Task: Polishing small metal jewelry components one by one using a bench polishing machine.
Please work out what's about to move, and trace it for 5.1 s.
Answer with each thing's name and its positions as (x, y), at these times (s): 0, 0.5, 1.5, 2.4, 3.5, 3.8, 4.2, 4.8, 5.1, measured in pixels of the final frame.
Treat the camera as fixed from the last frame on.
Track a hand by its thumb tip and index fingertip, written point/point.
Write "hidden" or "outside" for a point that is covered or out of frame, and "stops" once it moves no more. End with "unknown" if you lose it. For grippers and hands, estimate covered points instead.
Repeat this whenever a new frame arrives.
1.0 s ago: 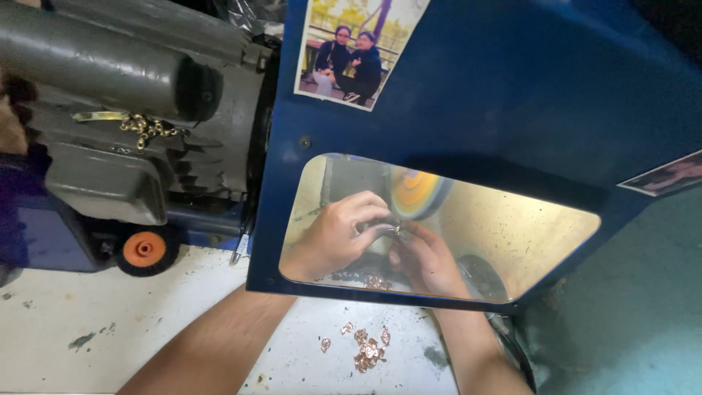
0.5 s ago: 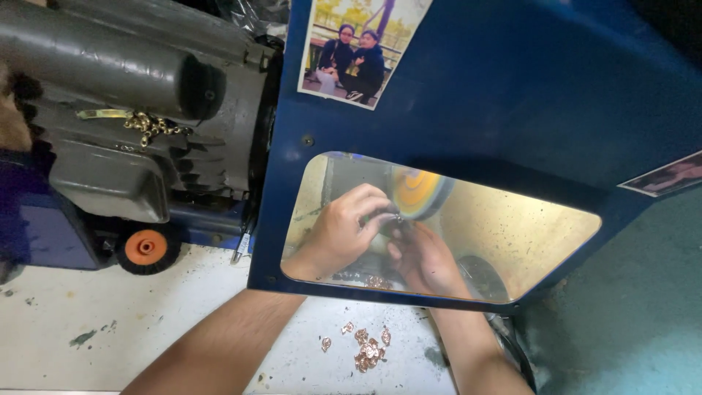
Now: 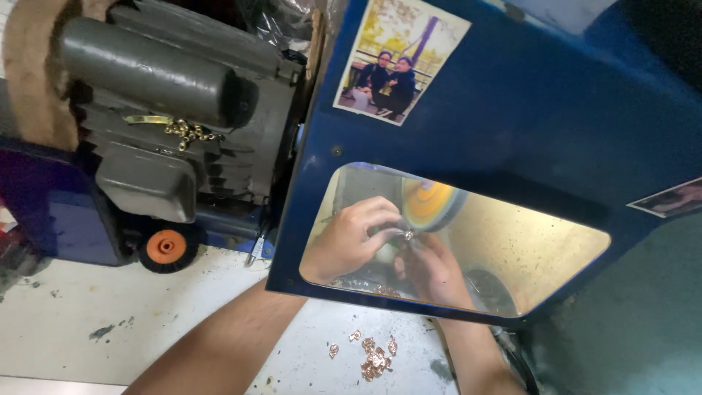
right hand: (410, 242)/(407, 241) (401, 256)/(400, 244) (410, 237)/(414, 243) (409, 234)/(407, 235) (397, 243)/(392, 235) (401, 250)/(396, 239) (413, 237)/(406, 228) (410, 229)/(410, 231) (408, 226)/(409, 227)

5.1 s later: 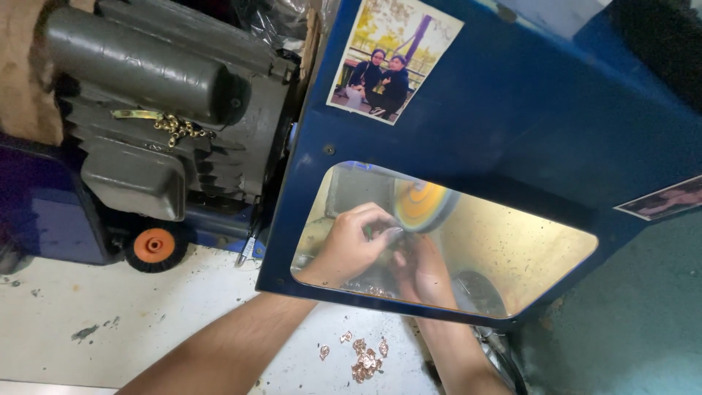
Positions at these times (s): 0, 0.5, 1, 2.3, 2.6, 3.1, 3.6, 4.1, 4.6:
small rose-gold jewelry piece: (404, 230) (408, 233) (388, 276) hidden hidden hidden hidden hidden hidden
small rose-gold jewelry piece: (324, 352) (324, 352) (324, 352) hidden (390, 255) (401, 244) (397, 238) (400, 241) (399, 244)
green polishing compound block: hidden hidden (392, 245) (403, 244) (402, 240) (374, 239) stops
left hand: (395, 230)/(399, 225) (399, 235)/(405, 229) (388, 229)/(389, 227) (394, 235)/(390, 233) (396, 233)/(395, 229) (396, 245)/(402, 228) (394, 239)/(398, 220) (390, 239)/(402, 231) (396, 240)/(405, 233)
right hand: (401, 226)/(402, 228) (401, 228)/(408, 238) (395, 281)/(383, 276) (334, 345)/(331, 339) (393, 266)/(388, 255) (406, 241)/(395, 244) (398, 249)/(405, 228) (398, 247)/(400, 235) (394, 247)/(393, 243)

